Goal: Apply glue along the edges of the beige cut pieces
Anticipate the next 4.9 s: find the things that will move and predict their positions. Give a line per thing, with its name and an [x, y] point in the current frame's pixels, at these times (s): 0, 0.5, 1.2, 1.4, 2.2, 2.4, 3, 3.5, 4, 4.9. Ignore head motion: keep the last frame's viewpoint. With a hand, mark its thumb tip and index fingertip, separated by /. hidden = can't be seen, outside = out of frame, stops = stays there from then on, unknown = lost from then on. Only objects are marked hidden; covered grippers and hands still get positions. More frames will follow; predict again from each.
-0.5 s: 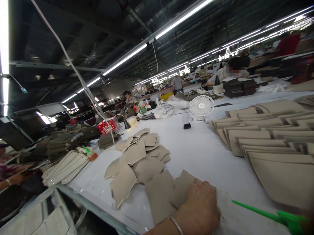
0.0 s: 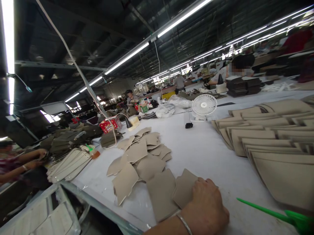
glue squeeze bottle with green nozzle: hidden hidden [265, 206] [263, 206] [273, 212] [277, 213] [277, 224] outside outside outside
left hand: [222, 207]/[213, 191] [208, 195]/[214, 197] [208, 195]/[215, 201] [208, 196]/[216, 202] [210, 197]/[215, 201] [209, 198]/[216, 202] [208, 195]/[220, 195] [207, 194]/[217, 188] stops

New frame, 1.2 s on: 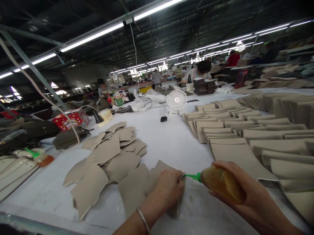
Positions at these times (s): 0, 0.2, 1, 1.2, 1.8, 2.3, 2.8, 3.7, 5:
glue squeeze bottle with green nozzle: [220, 183] [218, 184] [224, 186] [225, 185] [225, 194] [223, 215] [227, 206] [224, 203] [226, 191]
left hand: [178, 183]/[183, 186] [178, 183]/[184, 186] [179, 184]/[184, 186] [179, 185]/[184, 187] [178, 182]/[187, 180] [177, 182]/[185, 174] [177, 182]/[184, 174] [177, 182]/[184, 174] [176, 183]/[186, 176]
right hand: [213, 188]/[214, 167] [213, 186]/[213, 168] [218, 190]/[218, 171] [219, 189]/[220, 171] [220, 197]/[221, 179] [220, 210]/[221, 189] [221, 211]/[221, 189] [220, 203]/[221, 183] [221, 189]/[224, 174]

